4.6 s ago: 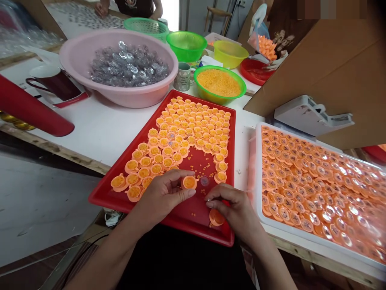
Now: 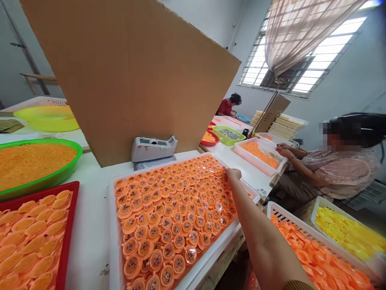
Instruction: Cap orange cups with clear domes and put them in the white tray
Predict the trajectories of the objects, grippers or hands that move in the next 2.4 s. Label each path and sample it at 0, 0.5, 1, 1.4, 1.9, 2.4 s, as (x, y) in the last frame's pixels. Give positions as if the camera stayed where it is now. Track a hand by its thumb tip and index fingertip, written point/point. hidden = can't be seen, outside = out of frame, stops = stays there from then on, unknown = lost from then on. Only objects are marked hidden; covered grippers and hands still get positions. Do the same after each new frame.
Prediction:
right hand: (224, 160)/(226, 161) (219, 156)/(221, 154) (129, 279)/(123, 282) outside unknown

